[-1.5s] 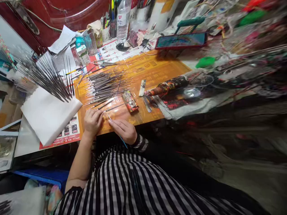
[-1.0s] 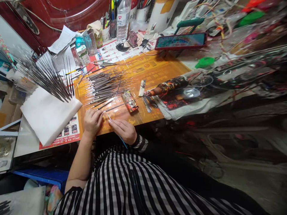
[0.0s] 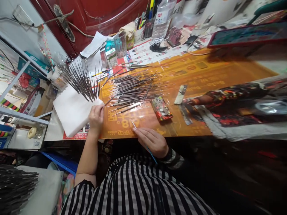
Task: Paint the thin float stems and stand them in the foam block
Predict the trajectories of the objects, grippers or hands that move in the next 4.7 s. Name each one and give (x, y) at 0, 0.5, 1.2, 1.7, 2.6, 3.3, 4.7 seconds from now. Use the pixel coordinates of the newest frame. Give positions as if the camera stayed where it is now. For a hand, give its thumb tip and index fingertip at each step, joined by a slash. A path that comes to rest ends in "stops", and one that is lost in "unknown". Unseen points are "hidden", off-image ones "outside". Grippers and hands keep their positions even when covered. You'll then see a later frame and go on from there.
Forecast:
blue-handled paintbrush: (144, 143) (145, 142) (146, 140) (174, 139) (198, 131) (187, 115) (200, 125)
thin dark float stem: (108, 102) (94, 93) hidden hidden hidden hidden hidden
thin dark float stem: hidden hidden (128, 106) (126, 104) (136, 108) stops
left hand: (103, 109)/(104, 108) (89, 104)/(90, 105) (117, 111)/(116, 111) (115, 109)/(115, 110) (125, 112)/(126, 111) stops
right hand: (139, 136)/(135, 130) (139, 136)/(134, 130) (140, 134)/(134, 128) (162, 133)/(163, 124) (185, 122)/(189, 109) (180, 111)/(185, 96) (190, 119)/(186, 108)

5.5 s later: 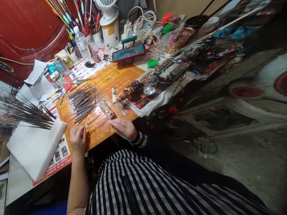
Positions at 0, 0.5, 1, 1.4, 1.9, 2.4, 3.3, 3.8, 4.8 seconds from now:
blue-handled paintbrush: (117, 127) (116, 127) (115, 127) (116, 127) (116, 127) (116, 127) (106, 146) (104, 147) (103, 146)
right hand: (114, 128)/(109, 122) (113, 127)/(107, 122) (113, 126)/(108, 120) (113, 126)/(107, 121) (113, 127)/(108, 121) (113, 127)/(107, 121) (102, 141)/(94, 138) stops

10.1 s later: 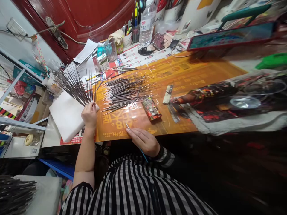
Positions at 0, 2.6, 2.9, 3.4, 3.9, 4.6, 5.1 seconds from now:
blue-handled paintbrush: (137, 142) hidden hidden outside outside outside outside
thin dark float stem: hidden hidden hidden (118, 98) (122, 106) (126, 116) (155, 139)
left hand: (93, 104)/(95, 104) (119, 105)/(117, 105) (120, 101)/(118, 100) (119, 102)/(119, 96) unknown

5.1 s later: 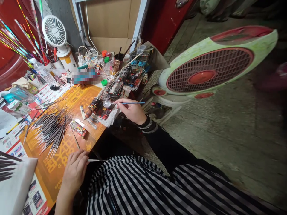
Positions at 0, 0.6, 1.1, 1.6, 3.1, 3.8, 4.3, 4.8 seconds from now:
blue-handled paintbrush: (128, 103) (134, 114) (94, 137) (90, 135) (98, 133) (100, 136) stops
thin dark float stem: (94, 161) (67, 150) (68, 144) (66, 148) hidden hidden (66, 148) (67, 147)
left hand: (86, 160)/(89, 158) (64, 158)/(64, 153) (64, 151)/(64, 148) (61, 157)/(60, 153) unknown
right hand: (118, 103)/(114, 104) (126, 112)/(119, 112) (90, 137)/(82, 131) (88, 134)/(80, 126) (92, 133)/(87, 133) (93, 133)/(89, 134) (97, 135)/(91, 131) (96, 135)/(90, 130)

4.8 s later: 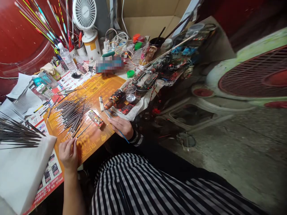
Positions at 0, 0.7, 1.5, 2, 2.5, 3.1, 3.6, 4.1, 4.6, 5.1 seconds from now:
blue-handled paintbrush: (117, 127) (117, 128) (107, 138) (106, 138) (106, 138) (107, 140) (107, 140) (108, 142) (95, 157) (96, 157)
right hand: (113, 126)/(108, 120) (112, 125)/(108, 119) (104, 137)/(98, 133) (103, 136)/(97, 132) (103, 137)/(97, 133) (103, 138)/(97, 134) (103, 138)/(96, 134) (103, 140)/(97, 136) (92, 154)/(84, 152) (93, 153)/(84, 152)

